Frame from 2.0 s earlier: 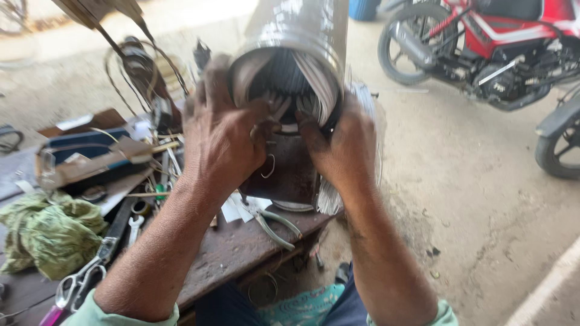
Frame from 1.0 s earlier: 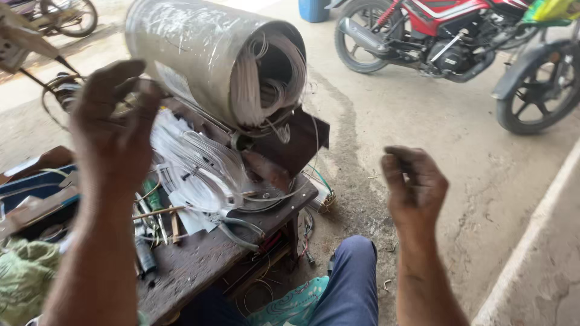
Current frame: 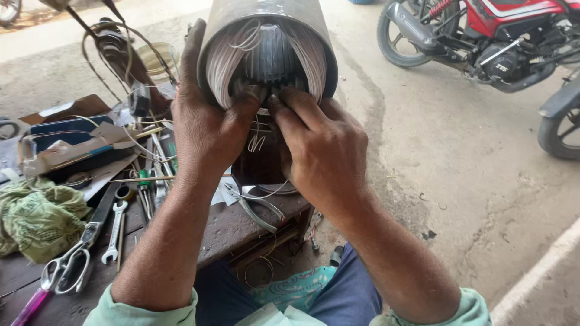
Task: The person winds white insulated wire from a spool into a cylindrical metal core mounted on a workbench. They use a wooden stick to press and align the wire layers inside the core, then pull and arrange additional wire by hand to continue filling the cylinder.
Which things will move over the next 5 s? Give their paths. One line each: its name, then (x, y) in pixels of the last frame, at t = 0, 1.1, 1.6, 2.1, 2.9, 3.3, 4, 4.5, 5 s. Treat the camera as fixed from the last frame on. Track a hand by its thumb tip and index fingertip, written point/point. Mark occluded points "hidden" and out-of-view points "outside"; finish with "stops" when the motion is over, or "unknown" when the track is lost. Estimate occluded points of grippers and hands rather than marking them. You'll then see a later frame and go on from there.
metal cylinder with white wire windings: (267, 45) (234, 36) (243, 70) (243, 70) (243, 70) (243, 70) (243, 70) (243, 70) (271, 38)
brown metal swivel stand: (261, 158) (261, 158) (261, 158) (261, 158) (261, 158) (261, 158) (261, 158) (261, 158) (311, 146)
white insulation paper strip: (223, 192) (223, 192) (223, 192) (223, 192) (164, 200) (253, 248) (275, 243) (311, 204) (426, 151)
bundle of white wire coils: hidden (200, 113) (200, 113) (200, 113) (200, 113) (200, 113) (200, 113) (200, 113) (213, 122)
left hand: (254, 88)/(197, 18) (268, 100)/(195, 46) (257, 140)/(249, 131) (142, 178)/(150, 185) (172, 206)/(155, 197) (267, 272)/(244, 256) (238, 256)/(245, 235) (246, 193)/(242, 184) (303, 185)/(292, 166)
right hand: (292, 132)/(276, 106) (309, 145)/(291, 111) (302, 151)/(304, 129) (339, 159)/(354, 136) (322, 244)/(321, 230) (286, 251)/(279, 246) (313, 251)/(312, 235) (361, 225)/(365, 214) (459, 202)/(464, 194)

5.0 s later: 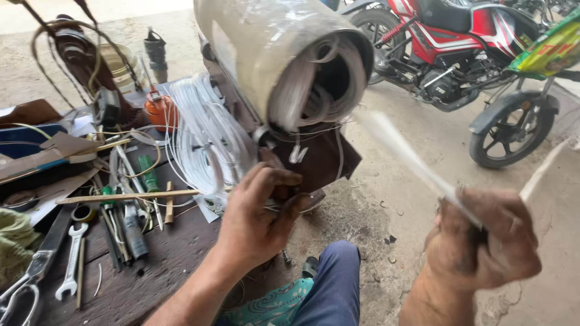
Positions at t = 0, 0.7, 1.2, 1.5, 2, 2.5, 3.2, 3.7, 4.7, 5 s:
metal cylinder with white wire windings: (285, 56) (289, 61) (289, 61) (289, 61) (276, 48) (252, 74) (234, 91) (293, 34) (252, 14) (244, 15)
white insulation paper strip: (419, 166) (348, 217) (334, 196) (373, 173) (360, 145) (399, 169) (376, 176) (345, 125) (341, 104) (341, 94)
bundle of white wire coils: (208, 136) (201, 121) stops
left hand: (304, 199)/(294, 181) (282, 206)/(296, 190) (278, 184)/(283, 185) outside (252, 16)/(256, 9) (231, 34)/(237, 33) outside/(243, 1) (236, 16)/outside (322, 60)/(363, 45) (322, 58)/(363, 44)
right hand: (454, 212)/(459, 204) (399, 234)/(395, 225) (369, 216)/(363, 204) (404, 206)/(415, 189) (381, 178)/(391, 159) (424, 191)/(439, 175) (403, 207)/(410, 183) (369, 171)/(358, 143) (353, 144)/(347, 115) (361, 132)/(349, 96)

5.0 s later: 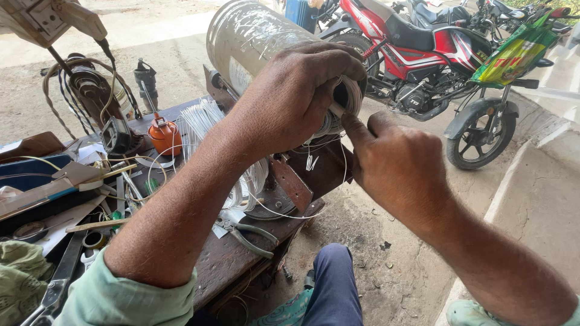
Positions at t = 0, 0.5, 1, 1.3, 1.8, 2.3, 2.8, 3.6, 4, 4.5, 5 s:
metal cylinder with white wire windings: (263, 53) (260, 49) (260, 48) (262, 47) (293, 64) (260, 91) (250, 108) (264, 101) (274, 97) (273, 97) (261, 99)
white insulation paper strip: (337, 110) (340, 120) (337, 114) (336, 110) (330, 114) (325, 119) (322, 134) (331, 137) (336, 130) (337, 127) (326, 123)
left hand: (326, 83)/(359, 70) (328, 82)/(358, 74) (328, 89)/(353, 79) (330, 85)/(351, 80) (297, 60)/(314, 51) (224, 49)/(226, 45) (249, 62)/(253, 61) (259, 55)/(262, 54) (264, 55)/(265, 53) (270, 51)/(271, 50) (262, 45)/(263, 45)
right hand: (359, 141)/(346, 111) (356, 148)/(349, 128) (353, 144)/(341, 110) (350, 144)/(340, 103) (346, 148)/(336, 118) (345, 156)/(337, 141) (337, 175)/(340, 166) (353, 180)/(343, 157) (357, 167)/(354, 154) (338, 156)/(339, 135) (331, 151)/(331, 144)

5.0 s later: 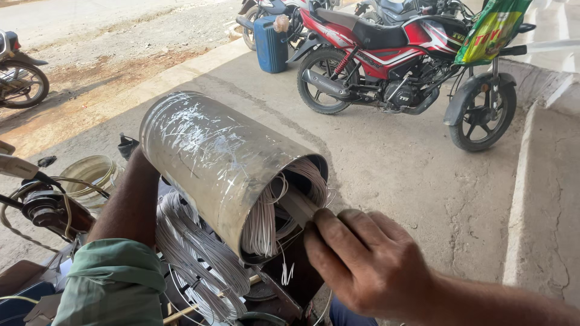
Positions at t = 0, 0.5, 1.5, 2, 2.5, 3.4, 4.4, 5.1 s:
metal cylinder with white wire windings: (231, 170) (217, 176) (223, 173) (229, 172) (230, 170) (244, 151) stops
left hand: (218, 116)/(220, 113) (210, 116)/(211, 115) (209, 114)/(210, 114) (215, 111)/(216, 113) (217, 110)/(217, 113) (120, 278)/(119, 272) (208, 294)/(204, 283) outside
right hand: (310, 239)/(308, 230) (307, 243)/(302, 237) (292, 219)/(302, 216) (319, 213)/(300, 186) (307, 217)/(298, 184) (377, 276)/(377, 269) outside outside/(287, 309)

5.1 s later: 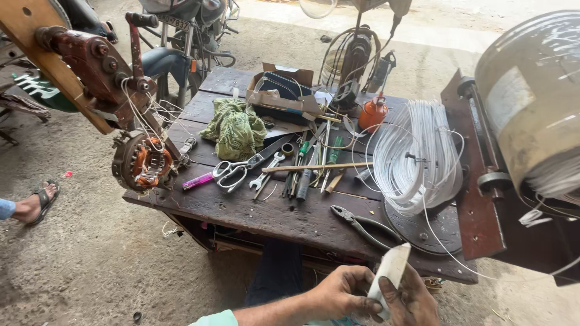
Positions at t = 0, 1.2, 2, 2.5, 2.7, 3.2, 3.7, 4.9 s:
metal cylinder with white wire windings: (539, 113) (539, 113) (539, 113) (571, 137) (555, 147) (569, 144) (570, 132) (568, 113)
white insulation paper strip: (390, 276) (404, 284) (484, 285) outside (550, 282) (579, 273) outside (556, 263)
left hand: (376, 306)/(381, 291) (382, 272)/(399, 262) (476, 229)/(499, 208) outside outside outside outside (471, 221)/(482, 197)
right hand: (381, 280)/(390, 261) (399, 305)/(406, 287) (497, 294)/(505, 271) outside (562, 319)/outside outside outside outside/(578, 258)

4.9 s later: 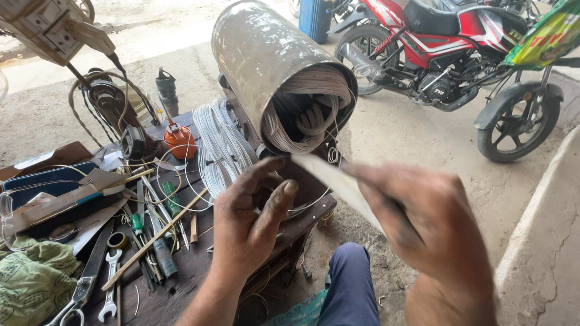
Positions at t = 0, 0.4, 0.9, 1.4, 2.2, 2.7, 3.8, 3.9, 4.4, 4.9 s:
metal cylinder with white wire windings: (281, 77) (281, 77) (281, 77) (281, 77) (281, 77) (281, 77) (261, 96) (258, 99) (251, 114) (250, 107)
white insulation paper strip: (340, 186) (328, 229) (317, 211) (342, 146) (313, 137) (309, 133) (307, 133) (309, 139) (335, 137) (320, 139)
left hand: (290, 190)/(284, 166) (301, 218)/(299, 214) (290, 194)/(290, 190) (314, 192)/(297, 167) (316, 194)/(305, 175) (310, 196)/(302, 179) (188, 38)/(222, 45) (187, 41)/(223, 56) (168, 51)/(211, 69) (177, 53)/(219, 71)
right hand: (368, 188)/(348, 169) (352, 230)/(342, 220) (342, 233)/(320, 200) (363, 161)/(337, 139) (321, 150)/(315, 142) (322, 159)/(305, 128) (320, 165)/(314, 146) (328, 171)/(327, 161) (360, 155)/(342, 133) (338, 167)/(325, 152)

